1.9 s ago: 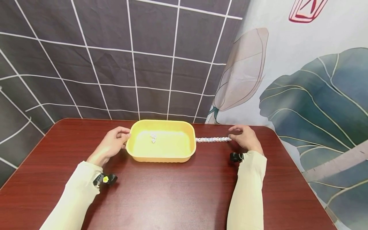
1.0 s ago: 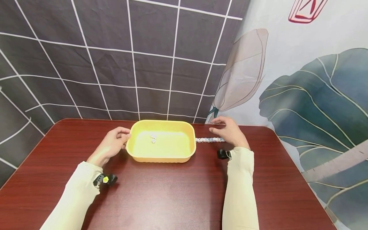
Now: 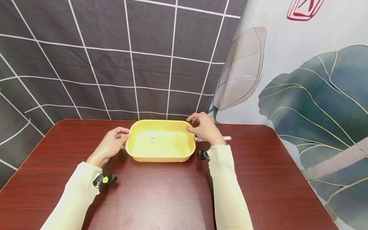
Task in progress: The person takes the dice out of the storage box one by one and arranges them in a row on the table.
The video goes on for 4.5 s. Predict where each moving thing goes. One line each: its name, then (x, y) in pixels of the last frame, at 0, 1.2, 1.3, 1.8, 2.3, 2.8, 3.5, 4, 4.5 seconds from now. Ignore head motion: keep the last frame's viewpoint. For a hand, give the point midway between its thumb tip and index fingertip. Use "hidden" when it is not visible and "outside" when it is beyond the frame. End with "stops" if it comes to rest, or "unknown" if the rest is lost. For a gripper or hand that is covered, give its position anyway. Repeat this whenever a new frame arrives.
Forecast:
small white die: (154, 137) (154, 137) (154, 137) (154, 137) (154, 137) (156, 139) (159, 143) (160, 146) (163, 144)
right hand: (190, 125) (166, 134) (165, 134) (160, 139) (158, 144) (161, 144) (162, 145) (162, 149) (165, 147)

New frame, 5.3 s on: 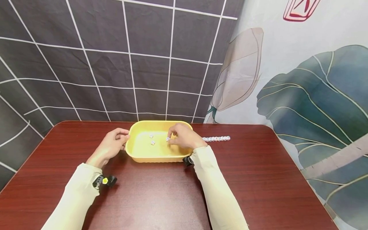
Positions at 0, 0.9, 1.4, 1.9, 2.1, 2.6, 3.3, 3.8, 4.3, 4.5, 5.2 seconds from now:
small white die: (168, 139) (177, 134) (185, 131) (192, 129) (195, 128) (203, 126) (218, 126) (226, 128) (231, 132) (232, 133) (232, 137)
right hand: (170, 142) (180, 137) (188, 134) (196, 132) (199, 130) (207, 129) (221, 129) (230, 131) (235, 134) (236, 135) (236, 139)

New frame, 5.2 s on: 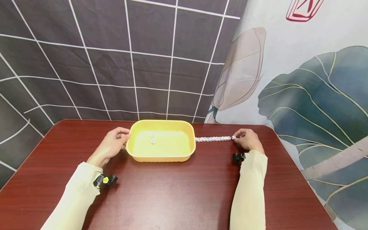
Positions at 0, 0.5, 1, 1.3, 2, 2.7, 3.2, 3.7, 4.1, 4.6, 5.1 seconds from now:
right hand: (237, 139) (235, 139) (235, 135) (230, 131) (217, 125) (199, 124) (189, 125) (179, 128) (173, 129) (164, 134) (158, 141)

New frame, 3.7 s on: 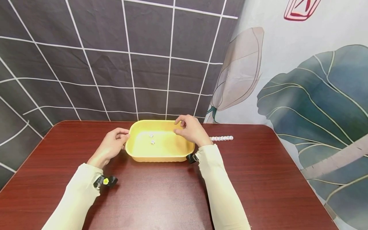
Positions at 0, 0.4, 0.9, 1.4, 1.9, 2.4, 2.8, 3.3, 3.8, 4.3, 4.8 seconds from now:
small white die: (152, 142) (152, 142) (152, 142) (152, 142) (152, 142) (156, 146) (156, 144) (160, 140) (166, 135) (173, 132) (179, 129)
right hand: (177, 128) (171, 130) (163, 135) (157, 141) (155, 145) (159, 148) (159, 147) (163, 143) (168, 137) (175, 134) (182, 131)

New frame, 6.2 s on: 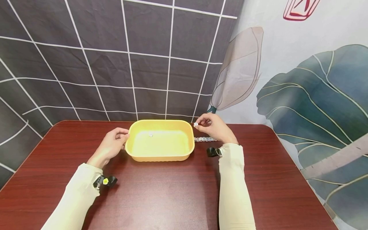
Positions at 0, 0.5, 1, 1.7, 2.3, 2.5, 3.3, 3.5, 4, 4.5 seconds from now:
small white die: (195, 125) (203, 123) (211, 124) (218, 125) (225, 127) (227, 128) (233, 133) (235, 135) stops
right hand: (198, 127) (206, 126) (214, 126) (223, 128) (230, 129) (232, 130) (237, 135) (239, 136) stops

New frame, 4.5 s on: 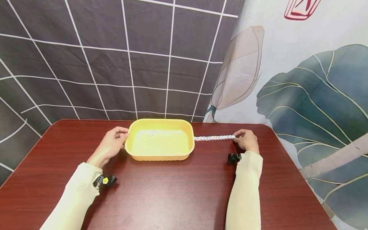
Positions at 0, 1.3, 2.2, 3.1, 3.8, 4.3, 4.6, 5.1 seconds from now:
right hand: (237, 138) (217, 124) (197, 121) (176, 127) (159, 137) (154, 137) (154, 140) (157, 141)

